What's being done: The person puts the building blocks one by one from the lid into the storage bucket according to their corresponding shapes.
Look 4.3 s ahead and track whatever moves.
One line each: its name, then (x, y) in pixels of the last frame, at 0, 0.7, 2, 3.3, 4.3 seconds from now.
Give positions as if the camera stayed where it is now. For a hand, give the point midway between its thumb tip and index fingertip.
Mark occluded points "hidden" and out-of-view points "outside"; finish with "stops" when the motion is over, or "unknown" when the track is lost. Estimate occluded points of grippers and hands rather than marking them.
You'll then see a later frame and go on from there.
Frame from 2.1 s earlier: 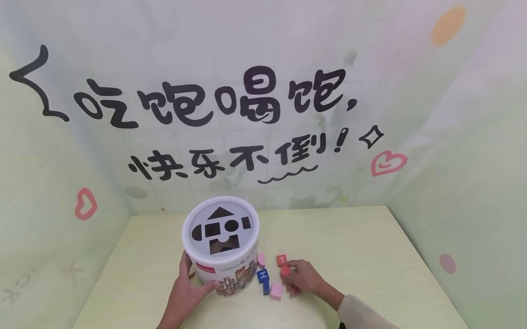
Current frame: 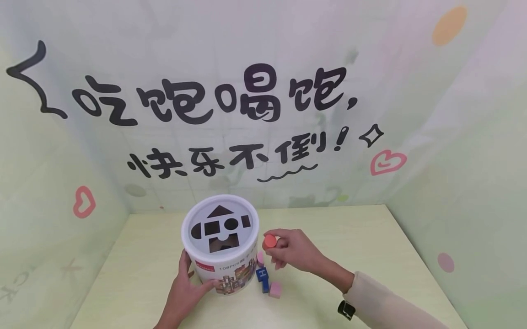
red-orange cylinder block: (270, 241) (262, 237) (242, 224) hidden hidden
right hand: (256, 245) (248, 240) (231, 230) (219, 222) (246, 214)

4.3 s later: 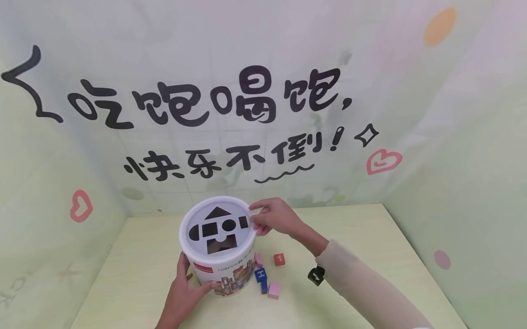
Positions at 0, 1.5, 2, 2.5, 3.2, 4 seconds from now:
pink semicircle block: (259, 260) (259, 260) (259, 260) (259, 256) (259, 255) (259, 247)
right hand: (243, 215) (254, 247) (253, 254) (249, 258) (250, 258) (249, 250)

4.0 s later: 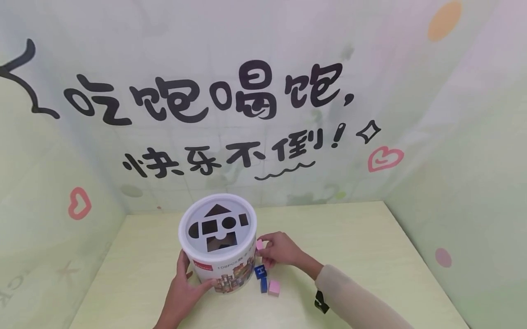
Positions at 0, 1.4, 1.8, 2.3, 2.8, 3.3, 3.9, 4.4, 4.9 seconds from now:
pink semicircle block: (259, 245) (261, 232) (260, 225) (247, 225) (232, 223) (214, 226) (202, 227) (194, 225) hidden
right hand: (249, 248) (248, 237) (247, 229) (235, 229) (220, 226) (204, 230) (192, 233) (186, 235) (183, 228)

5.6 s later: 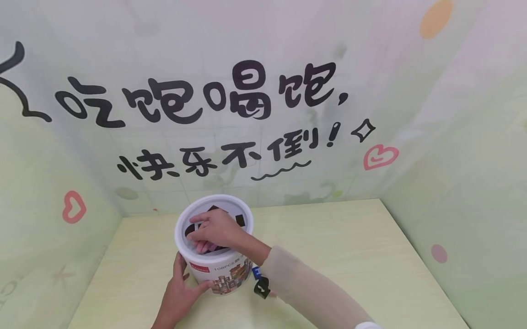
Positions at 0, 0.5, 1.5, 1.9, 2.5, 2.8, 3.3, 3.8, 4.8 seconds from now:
right hand: (180, 230) (181, 230) (219, 220) (235, 217) (255, 220) (260, 228) (265, 243) (271, 251) (268, 259)

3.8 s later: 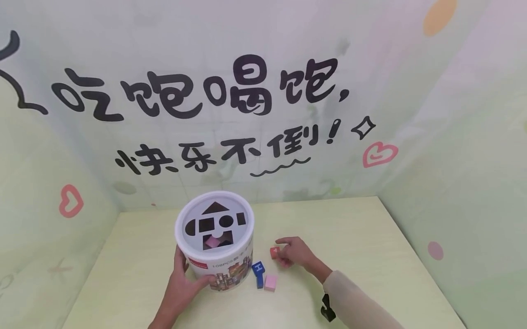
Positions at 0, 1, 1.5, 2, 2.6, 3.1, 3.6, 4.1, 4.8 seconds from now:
red-orange cube with white marking: (275, 252) (275, 253) (274, 253) (272, 249) (271, 238) (266, 231) (261, 227) (246, 228) (222, 221)
right hand: (269, 248) (266, 255) (265, 255) (264, 250) (262, 239) (257, 232) (251, 228) (236, 228) (212, 223)

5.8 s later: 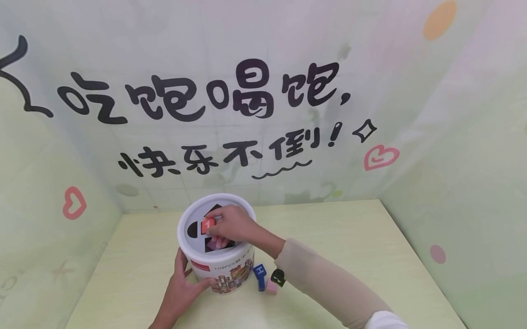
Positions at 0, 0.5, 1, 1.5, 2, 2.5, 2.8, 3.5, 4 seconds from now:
right hand: (198, 226) (199, 223) (212, 220) (224, 221) (235, 227) (257, 235) (259, 247) (253, 268) (254, 275)

